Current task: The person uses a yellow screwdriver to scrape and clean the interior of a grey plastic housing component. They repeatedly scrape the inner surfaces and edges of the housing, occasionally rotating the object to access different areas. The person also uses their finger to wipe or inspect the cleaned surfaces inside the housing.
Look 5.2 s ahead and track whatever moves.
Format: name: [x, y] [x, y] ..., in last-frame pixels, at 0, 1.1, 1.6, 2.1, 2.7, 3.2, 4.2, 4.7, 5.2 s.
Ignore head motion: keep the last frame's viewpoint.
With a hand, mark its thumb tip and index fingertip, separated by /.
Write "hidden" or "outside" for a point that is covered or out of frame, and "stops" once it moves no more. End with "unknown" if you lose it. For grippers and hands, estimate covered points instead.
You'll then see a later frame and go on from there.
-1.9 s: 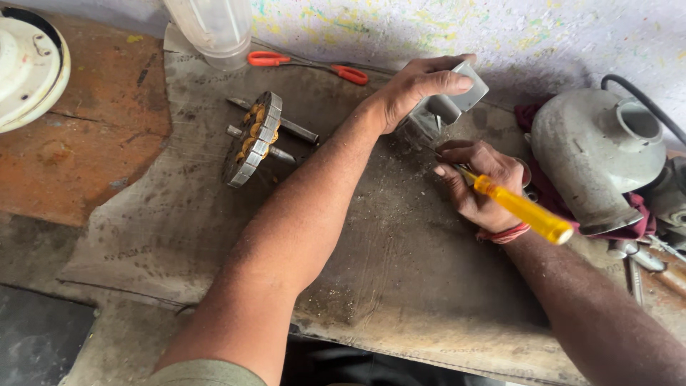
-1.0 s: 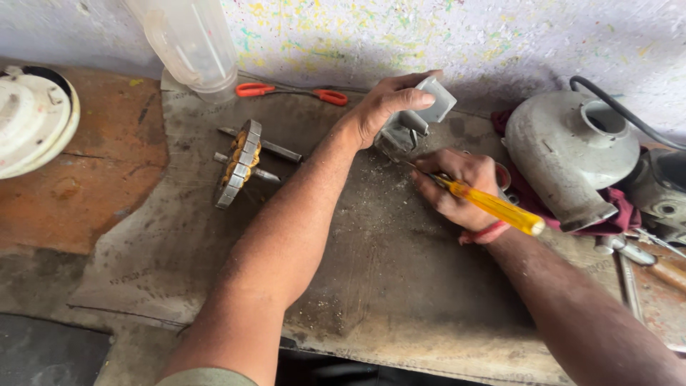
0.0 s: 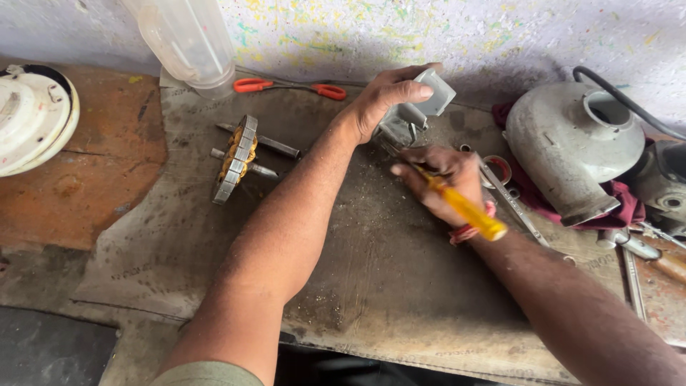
yellow screwdriver: [445, 193] [451, 204] [465, 200] [441, 206] [441, 203] [455, 214] [472, 204] [461, 205] [399, 219]
left hand: [424, 94]/[437, 66] [427, 89]/[437, 80] [429, 86]/[437, 82] [429, 88]/[439, 87] [432, 87]/[441, 88] [436, 85]/[439, 85] [435, 83]/[438, 84] [435, 84]/[439, 85] [438, 84]/[441, 76]
right hand: [399, 171]/[407, 160] [409, 171]/[418, 164] [412, 166]/[421, 164] [406, 168]/[416, 165] [408, 166]/[418, 162] [414, 169]/[424, 167] [429, 166]/[440, 169] [428, 166]/[433, 169] [403, 241]/[407, 221]

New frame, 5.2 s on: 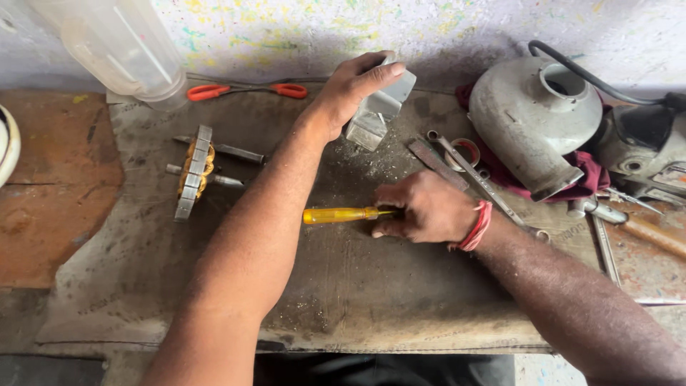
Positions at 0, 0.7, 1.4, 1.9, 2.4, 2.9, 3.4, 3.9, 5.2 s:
yellow screwdriver: [373, 213] [359, 200] stops
flat metal file: [439, 166] [417, 142] [388, 145] [384, 143] [387, 144] [379, 140] [387, 152] [372, 144] [372, 140]
left hand: [395, 72]/[399, 63] [399, 68]/[390, 54] [400, 69]/[396, 58] [400, 74]/[395, 52] [394, 79]/[390, 50] stops
right hand: [379, 236]/[380, 215] [425, 146]/[436, 144] [396, 180]/[375, 143] [393, 178]/[369, 145] [401, 178]/[377, 141] [398, 179]/[371, 138] [400, 176]/[371, 143] [397, 174]/[367, 139] [393, 172]/[365, 134]

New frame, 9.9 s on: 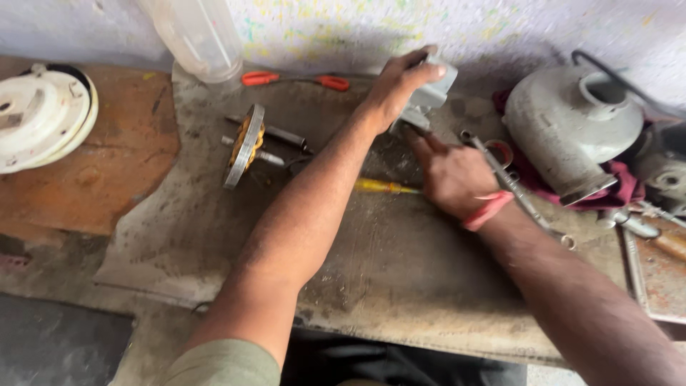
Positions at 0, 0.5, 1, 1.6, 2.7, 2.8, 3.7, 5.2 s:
grey housing: [423, 93] [420, 95] [421, 91] [432, 106] [443, 107] [439, 105] [412, 99] [412, 96]
flat metal file: [418, 132] [419, 132] [425, 133] [510, 107] [525, 99] [521, 97] [432, 172] [403, 131]
left hand: [432, 74]/[434, 57] [435, 71]/[431, 46] [433, 71]/[430, 46] [464, 96]/[445, 53] [464, 121]/[453, 64] [464, 113]/[452, 61] [425, 72]/[422, 43] [422, 77]/[426, 42]
right hand: [429, 166]/[405, 129] [436, 167]/[413, 130] [431, 167]/[408, 129] [519, 121]/[509, 97] [534, 109]/[521, 88] [532, 110]/[519, 87] [423, 179]/[434, 164] [412, 165]/[399, 131]

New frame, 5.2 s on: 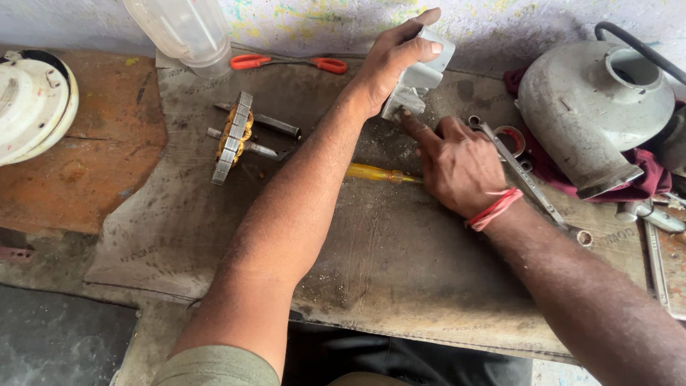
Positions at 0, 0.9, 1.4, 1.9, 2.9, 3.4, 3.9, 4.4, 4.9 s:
flat metal file: [408, 116] [401, 116] [412, 123] [394, 117] [392, 117] [407, 120] [400, 116] [406, 119] [401, 116]
right hand: [418, 153]/[404, 116] [418, 147]/[397, 114] [443, 146]/[407, 114] [427, 144]/[395, 111] [432, 148]/[396, 109] [436, 148]/[400, 115] [431, 148]/[395, 111] [437, 151]/[402, 115] [431, 149]/[398, 110]

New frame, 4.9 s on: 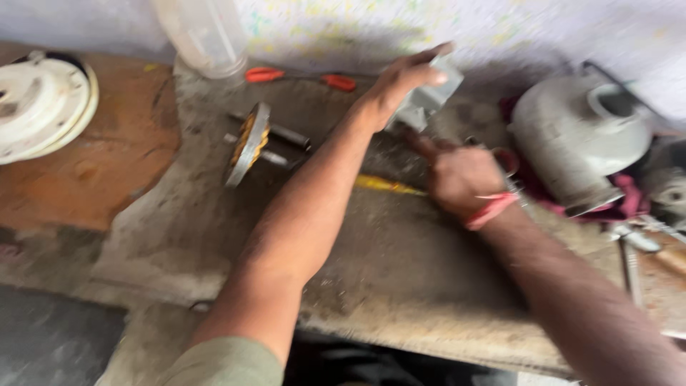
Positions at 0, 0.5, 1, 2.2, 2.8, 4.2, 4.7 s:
grey housing: [427, 94] [419, 99] stops

